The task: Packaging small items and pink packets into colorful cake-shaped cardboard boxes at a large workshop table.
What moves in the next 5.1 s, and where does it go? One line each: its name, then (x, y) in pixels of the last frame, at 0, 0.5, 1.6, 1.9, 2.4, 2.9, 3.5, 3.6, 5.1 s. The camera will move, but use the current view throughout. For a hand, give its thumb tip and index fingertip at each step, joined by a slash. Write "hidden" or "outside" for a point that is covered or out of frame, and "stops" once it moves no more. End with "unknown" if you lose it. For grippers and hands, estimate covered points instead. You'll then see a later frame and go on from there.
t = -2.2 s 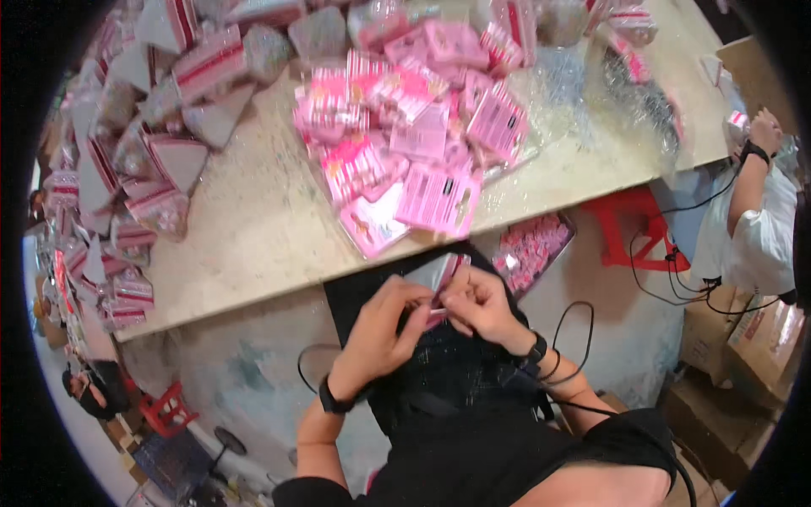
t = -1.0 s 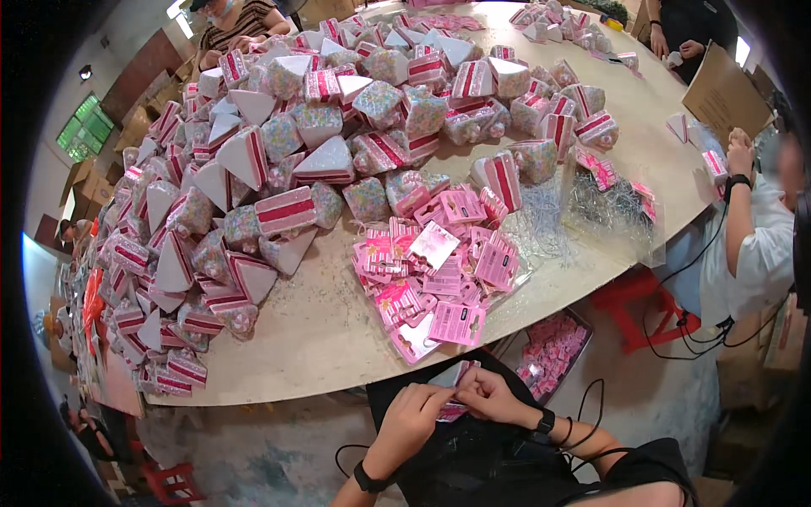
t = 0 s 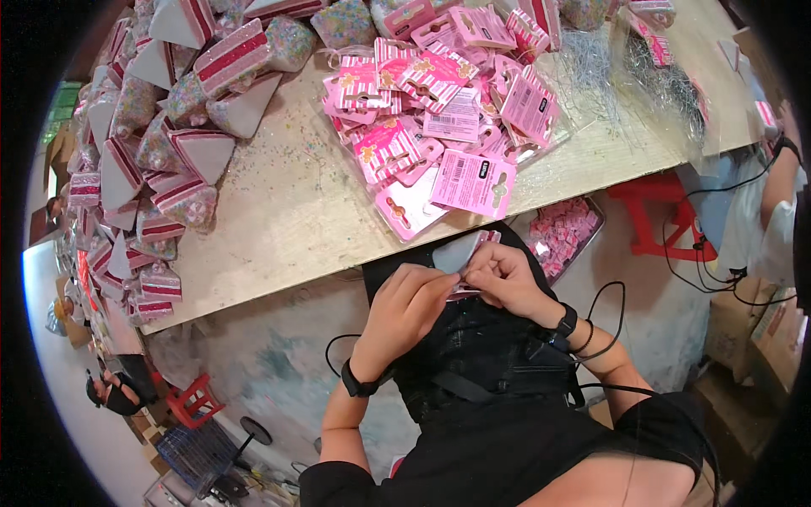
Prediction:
cake slice ornament with sprinkles: (461, 251) (461, 251) (461, 251) (461, 251) (461, 251) (461, 251) (461, 251) (461, 251) (420, 315)
pink hang tag with string: (464, 292) (468, 292) (458, 327) (455, 326) (487, 290) (487, 287) (487, 290) (488, 290) (487, 350)
left hand: (445, 291)/(453, 279) (446, 304)/(464, 284) (442, 320)/(466, 290) (440, 316)/(440, 303) (446, 294)/(436, 295) (446, 283)/(439, 290) (454, 285)/(442, 290) (455, 286)/(443, 289) (414, 264)/(442, 267)
right hand: (469, 272)/(469, 275) (468, 280)/(464, 276) (465, 311)/(461, 312) (462, 314)/(458, 312) (453, 292)/(452, 284) (456, 287)/(455, 277) (455, 291)/(457, 277) (457, 290)/(458, 277) (474, 315)/(470, 299)

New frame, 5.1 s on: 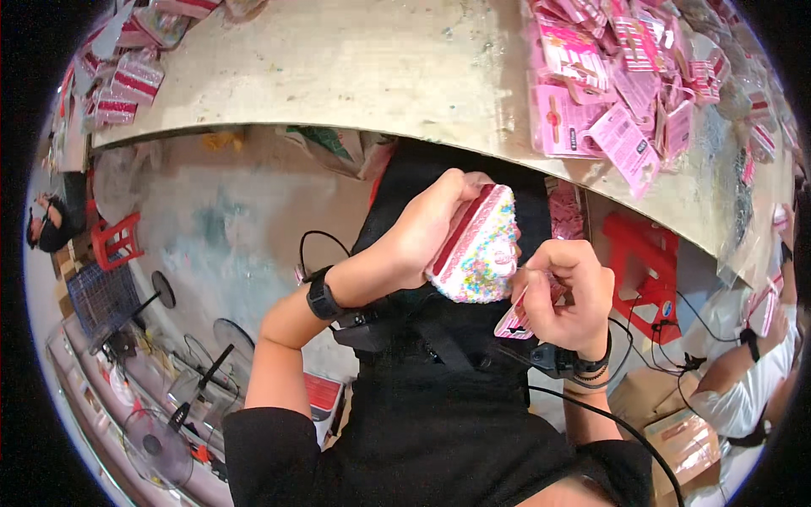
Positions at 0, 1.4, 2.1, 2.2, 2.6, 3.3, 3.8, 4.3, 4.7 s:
cake slice ornament with sprinkles: (476, 246) (458, 237) (456, 228) (457, 227) (456, 224) (460, 223) (473, 233) (480, 236) (487, 240)
pink hang tag with string: (517, 319) (489, 312) (484, 303) (487, 307) (490, 301) (503, 308) (511, 313) (493, 322) (497, 313)
left hand: (473, 183)/(500, 204) (423, 146)/(460, 194) (426, 142)/(463, 185) (429, 142)/(465, 185) (433, 144)/(465, 191) (448, 150)/(479, 197) (469, 171)/(484, 201) (480, 183)/(486, 208) (487, 189)/(487, 214)
right hand: (517, 274)/(528, 255) (490, 273)/(498, 259) (493, 259)/(503, 248) (489, 264)/(502, 251) (491, 257)/(501, 244) (510, 254)/(506, 246) (504, 260)/(514, 251) (499, 267)/(510, 262) (508, 267)/(511, 265)

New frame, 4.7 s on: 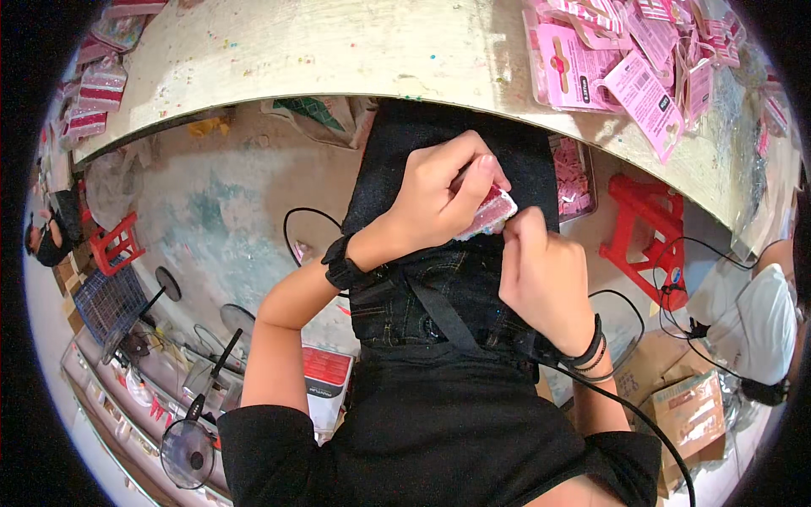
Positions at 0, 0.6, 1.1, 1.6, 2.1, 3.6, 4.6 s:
cake slice ornament with sprinkles: (488, 212) (480, 204) (480, 196) (485, 205) (473, 207) hidden hidden
pink hang tag with string: (502, 289) (508, 275) (513, 263) (513, 282) (495, 274) hidden hidden
left hand: (485, 152)/(487, 179) (464, 123)/(485, 167) (466, 121)/(484, 151) (472, 131)/(485, 168) (450, 127)/(480, 169) (449, 134)/(465, 173) (446, 133)/(463, 172)
right hand: (512, 237)/(516, 234) (515, 242)/(514, 234) (514, 232)/(516, 224) (505, 236)/(517, 214) (502, 249)/(506, 231) unknown

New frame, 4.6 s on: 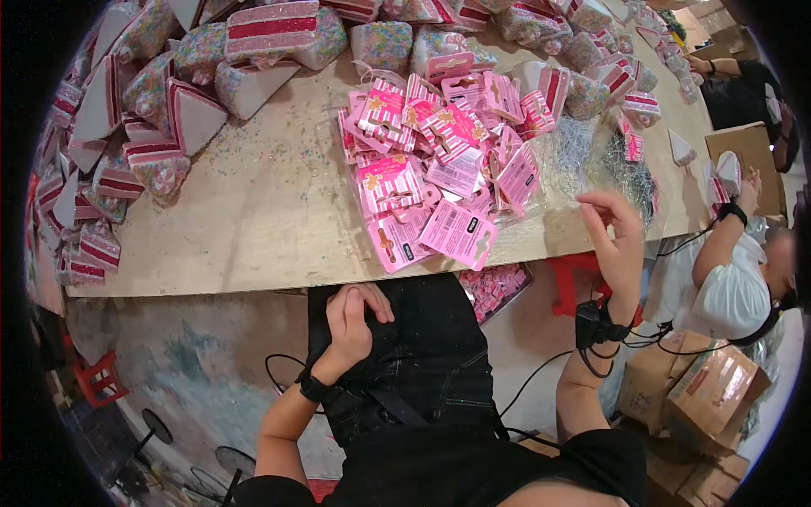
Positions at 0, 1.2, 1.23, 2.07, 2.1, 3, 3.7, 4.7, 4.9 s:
left hand: (354, 286)/(375, 308) (352, 283)/(374, 308) (354, 283)/(375, 308) (384, 276)/(396, 304) (382, 276)/(395, 304) (368, 273)/(379, 297) (378, 274)/(390, 296) stops
right hand: (589, 207)/(587, 202) (622, 213)/(624, 211) (622, 212)/(624, 211) (635, 211)/(637, 202) (638, 210)/(641, 201) (593, 177)/(605, 165) (546, 177)/(545, 166) (543, 167)/(542, 158) (540, 169)/(540, 164)

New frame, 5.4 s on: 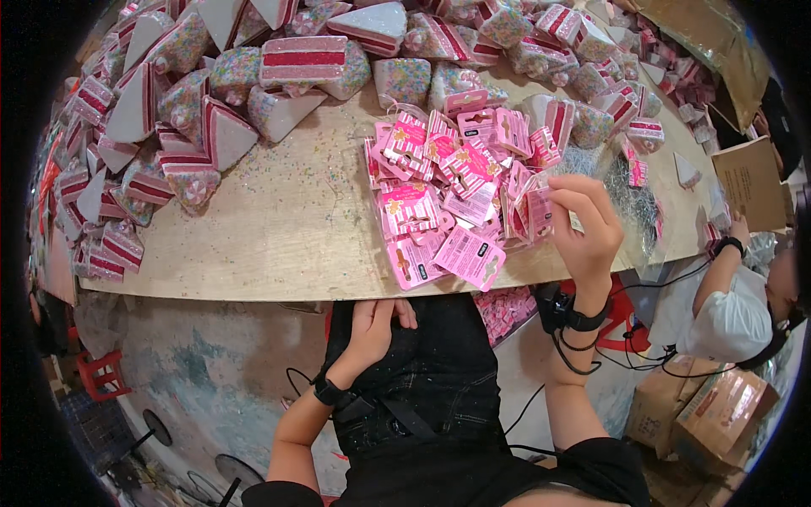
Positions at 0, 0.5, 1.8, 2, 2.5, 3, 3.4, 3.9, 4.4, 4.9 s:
pink hang tag with string: (535, 208) (534, 208) (530, 203) (531, 201) (532, 194) (537, 183) (532, 181) (504, 320) (436, 360) (457, 368)
left hand: (390, 290)/(402, 313) (387, 289)/(400, 313) (388, 288)/(400, 313) (384, 285)/(397, 312) (383, 290)/(395, 310) (385, 287)/(396, 311) (383, 287)/(395, 310) (402, 314)/(404, 324) (413, 348)/(414, 353) (419, 357)/(417, 355)
right hand: (554, 197)/(557, 193) (549, 192)/(546, 185) (552, 205)/(544, 180) (550, 204)/(544, 184) (563, 202)/(567, 186) (572, 190)/(574, 178) (573, 186)/(572, 175) (528, 305)/(531, 294) (425, 346)/(419, 338) (427, 348)/(422, 340)

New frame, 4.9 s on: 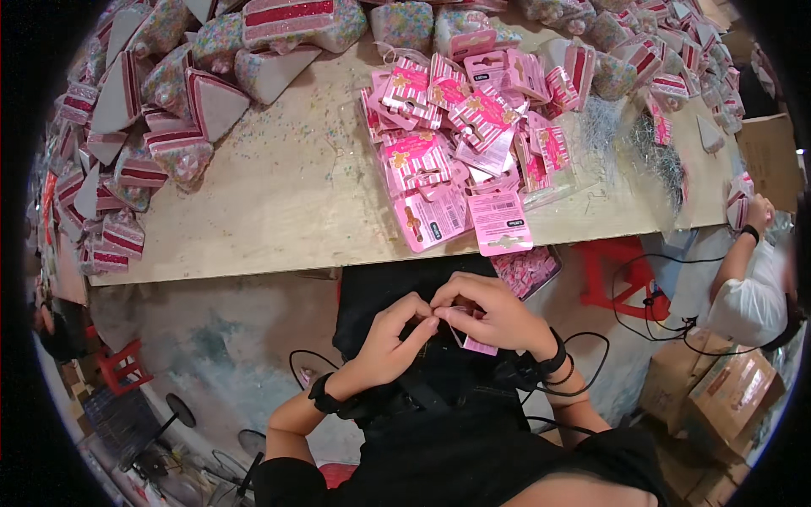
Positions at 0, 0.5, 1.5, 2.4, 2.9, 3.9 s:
pink hang tag with string: (475, 335) (460, 328) (457, 362) hidden hidden hidden
left hand: (435, 324)/(432, 322) (434, 351)/(428, 349) (436, 353)/(438, 350) (431, 330)/(429, 326) (433, 320)/(430, 311) (409, 297)/(407, 293)
right hand: (443, 315)/(438, 306) (443, 339)/(437, 332) (452, 351)/(436, 338) (439, 333)/(434, 318) (439, 315)/(441, 303) (423, 312)/(424, 294)

